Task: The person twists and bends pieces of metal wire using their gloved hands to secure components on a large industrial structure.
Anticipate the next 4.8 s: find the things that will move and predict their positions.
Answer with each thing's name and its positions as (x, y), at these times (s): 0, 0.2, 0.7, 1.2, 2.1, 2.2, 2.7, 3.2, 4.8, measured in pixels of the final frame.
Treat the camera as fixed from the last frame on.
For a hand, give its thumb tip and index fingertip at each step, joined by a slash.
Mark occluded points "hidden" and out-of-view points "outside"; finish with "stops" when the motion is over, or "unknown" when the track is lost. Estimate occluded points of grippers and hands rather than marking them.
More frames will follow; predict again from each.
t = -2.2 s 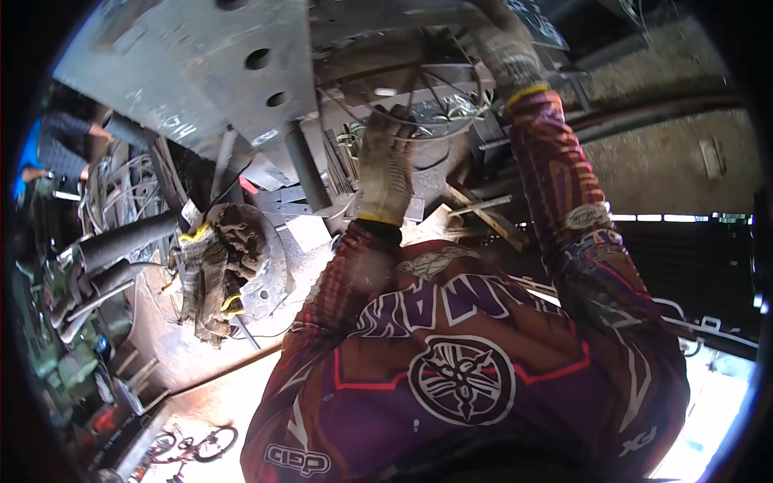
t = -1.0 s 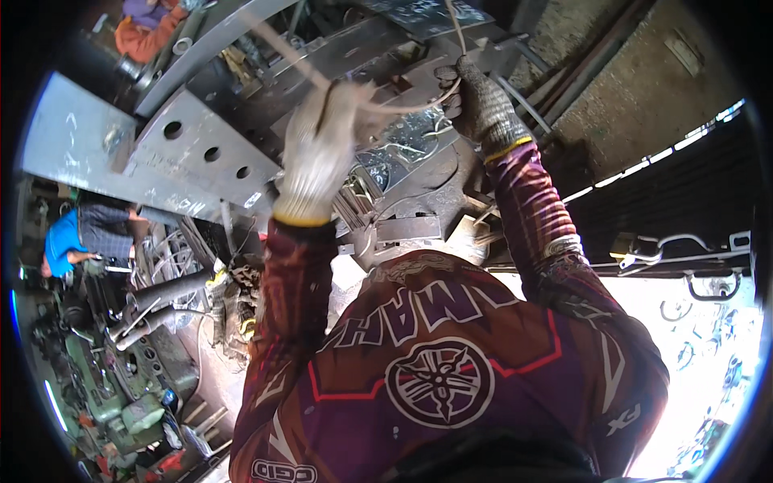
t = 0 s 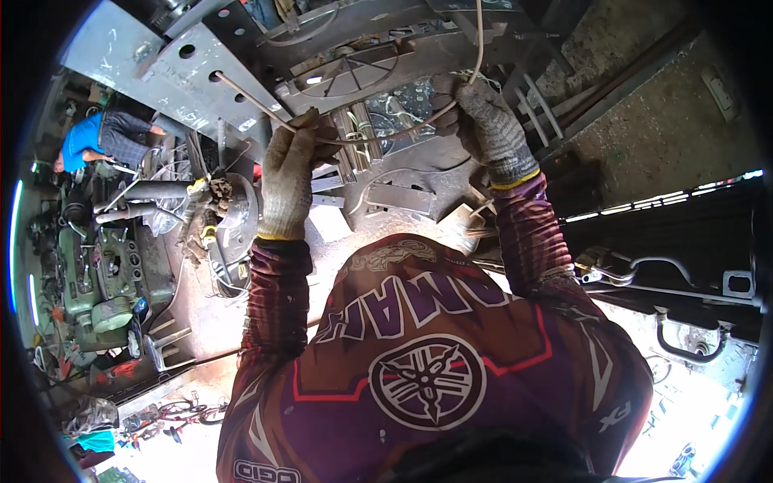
curved metal wire rod: (393, 135) (360, 145) (310, 80) (286, 90) (230, 119) (221, 121) (173, 181) (178, 244) (152, 272)
left hand: (304, 130)/(311, 111) (284, 150)/(259, 117) (247, 158)/(263, 167) (241, 163)/(260, 185) (177, 202)/(232, 179) (173, 212)/(217, 189) (160, 265)/(181, 240) (187, 318)/(201, 300) (157, 318)/(169, 305)
right hand: (469, 88)/(443, 82) (465, 86)/(434, 83) (443, 92)/(430, 103) (408, 103)/(418, 136) (376, 80)/(348, 116) (358, 80)/(329, 118) (280, 113)/(260, 153) (237, 190)/(245, 207) (177, 249)/(184, 253)

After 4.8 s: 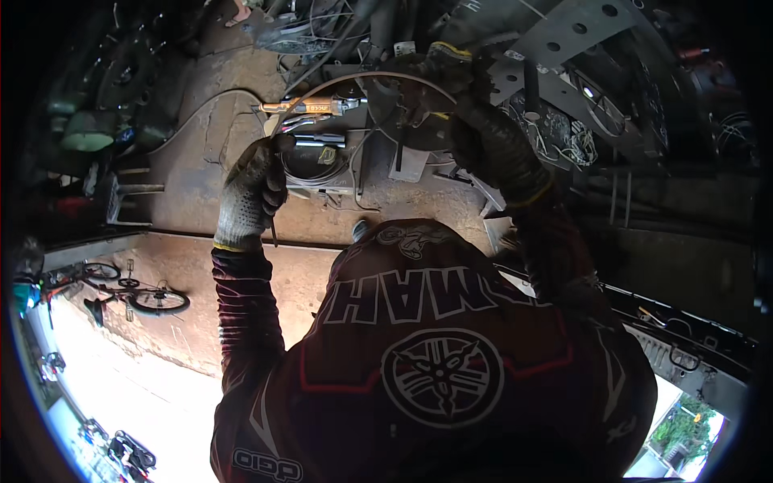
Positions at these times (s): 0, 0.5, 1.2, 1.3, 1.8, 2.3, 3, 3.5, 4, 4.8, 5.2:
curved metal wire rod: (344, 77) (468, 84) (612, 196) (609, 181) (600, 164) (603, 142) (605, 153) (607, 146) (608, 146) (611, 140) (615, 141)
left hand: (262, 147)/(288, 140) (374, 112)/(391, 117) (599, 186)/(608, 187) (607, 175)/(613, 176) (598, 156)/(600, 153) (596, 116)/(602, 116) (592, 143)/(594, 141) (597, 142)/(600, 140) (597, 147)/(592, 137) (585, 135)/(581, 126) (597, 143)/(588, 133)
right hand: (468, 98)/(443, 104) (537, 131)/(514, 131) (639, 163)/(632, 153) (632, 152)/(625, 144) (612, 136)/(609, 136) (620, 120)/(605, 127) (613, 138)/(603, 142) (617, 127)/(608, 129) (609, 141)/(600, 134) (606, 141)/(591, 127) (613, 142)/(597, 128)

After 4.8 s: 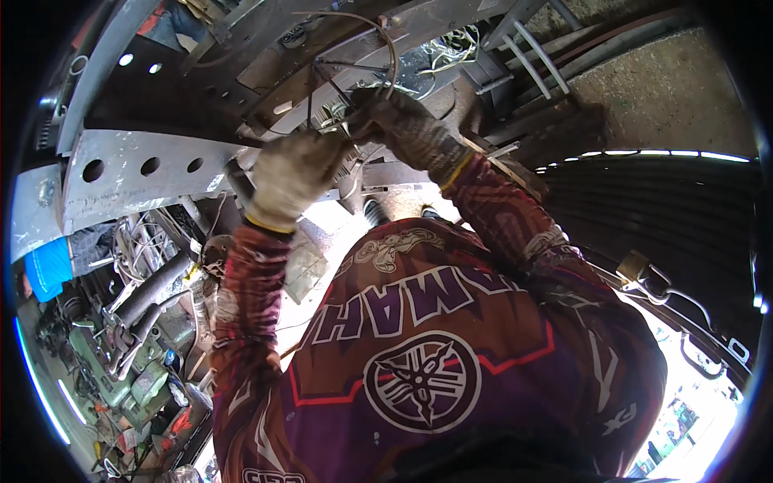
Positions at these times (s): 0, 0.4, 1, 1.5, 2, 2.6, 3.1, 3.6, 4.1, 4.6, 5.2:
curved metal wire rod: (393, 85) (394, 81) (393, 81) (389, 80) (388, 78) (389, 74) (389, 75) outside (224, 20) (210, 114) (434, 191)
left hand: (344, 147)/(326, 147) (366, 137)/(343, 141) (367, 135)/(347, 139) (354, 132)/(341, 120) (349, 119)/(338, 101) (337, 102)/(332, 81) (371, 134)/(355, 113) (219, 133)/(234, 118) (165, 236)/(220, 183) (206, 287)/(216, 239) (358, 97)/(355, 49)
right hand: (380, 104)/(356, 101) (392, 89)/(362, 94) (386, 89)/(359, 95) (372, 102)/(353, 95) (370, 100)/(352, 95) (360, 100)/(352, 105) (373, 93)/(368, 109) (410, 73)/(399, 72) (508, 55)/(469, 45) (483, 116)/(449, 115) (424, 134)/(398, 136)

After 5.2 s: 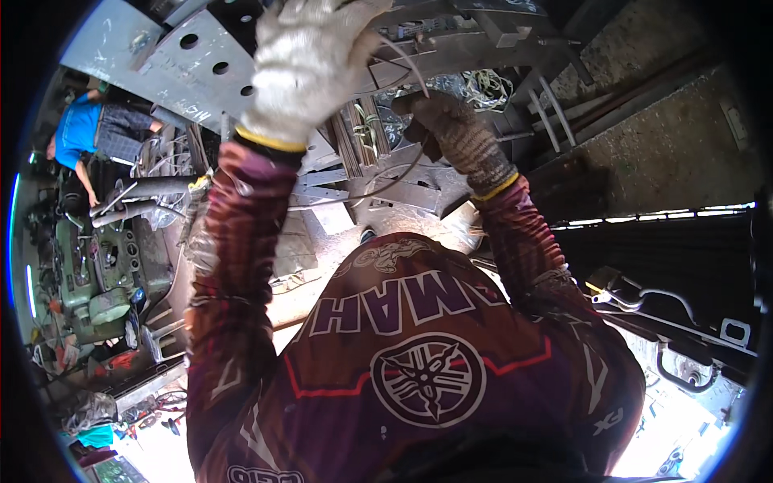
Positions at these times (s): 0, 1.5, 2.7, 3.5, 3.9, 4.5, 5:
curved metal wire rod: (417, 157) (410, 88) (410, 85) (411, 83) (416, 79) (410, 79) (399, 44)
left hand: (373, 49)/(379, 22) (380, 109)/(378, 101) (395, 99)/(389, 94) (389, 103)/(386, 94) (398, 101)/(391, 93) (385, 96)/(386, 86) (362, 62)/(355, 54)
right hand: (417, 104)/(401, 110) (412, 69)/(405, 82) (424, 68)/(415, 75) (417, 68)/(402, 73) (423, 66)/(405, 72) (413, 70)/(399, 73) (437, 62)/(430, 66)

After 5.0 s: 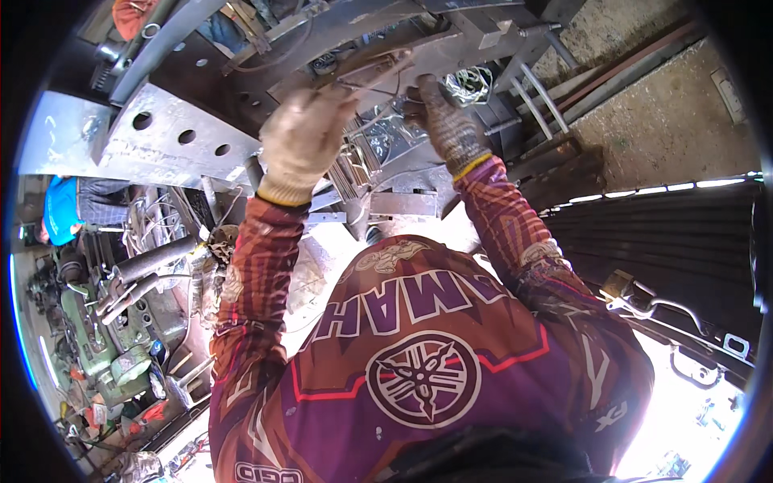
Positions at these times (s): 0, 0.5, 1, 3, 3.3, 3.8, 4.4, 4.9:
curved metal wire rod: (384, 75) (257, 7) (233, 36) (111, 263) (131, 269) (147, 313) (186, 321) (226, 337)
left hand: (346, 102)/(337, 95) (169, 109)/(216, 89) (226, 220)/(249, 184) (171, 378)/(194, 362) (181, 354)/(189, 330) (192, 378)/(199, 355) (230, 384)/(236, 362) (273, 389)/(273, 376)
right hand: (423, 79)/(415, 81) (430, 41)/(406, 44) (449, 75)/(427, 86) (272, 221)/(274, 232) (240, 227)/(242, 242) (221, 270)/(228, 279) (249, 281)/(258, 289) (273, 303)/(283, 308)

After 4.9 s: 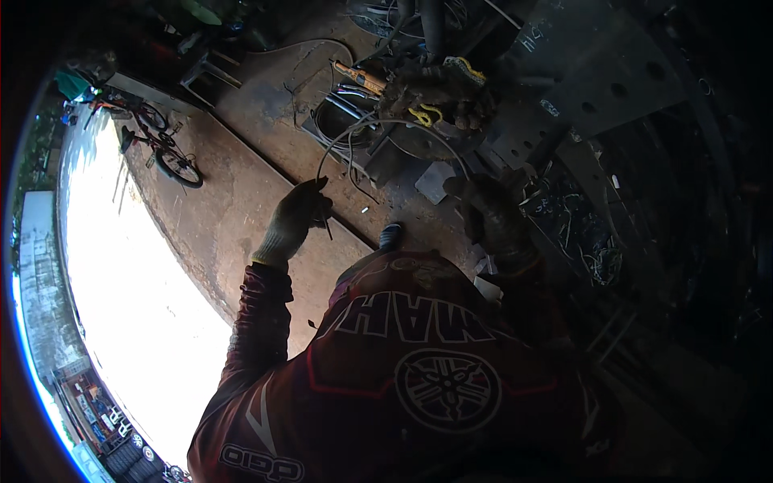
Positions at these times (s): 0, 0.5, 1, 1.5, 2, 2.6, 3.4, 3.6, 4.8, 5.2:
curved metal wire rod: (380, 121) (397, 140) (412, 145) (328, 147) hidden hidden (518, 231) hidden hidden hidden
left hand: (317, 192)/(328, 184) (337, 206)/(347, 201) (354, 203)/(362, 191) (313, 208)/(315, 189) (297, 276)/(301, 277) (321, 308)/(325, 311) (386, 210)/(385, 210) (417, 207)/(416, 207) (374, 201)/(375, 195) (362, 226)/(358, 228)
right hand: (474, 187)/(457, 193) (479, 206)/(463, 207) (493, 217)/(484, 231) (447, 171)/(445, 166) (385, 112)/(386, 106) (433, 91)/(438, 80) (506, 248)/(510, 245) (485, 281)/(490, 281) (468, 302)/(463, 307) (495, 289)/(490, 296)

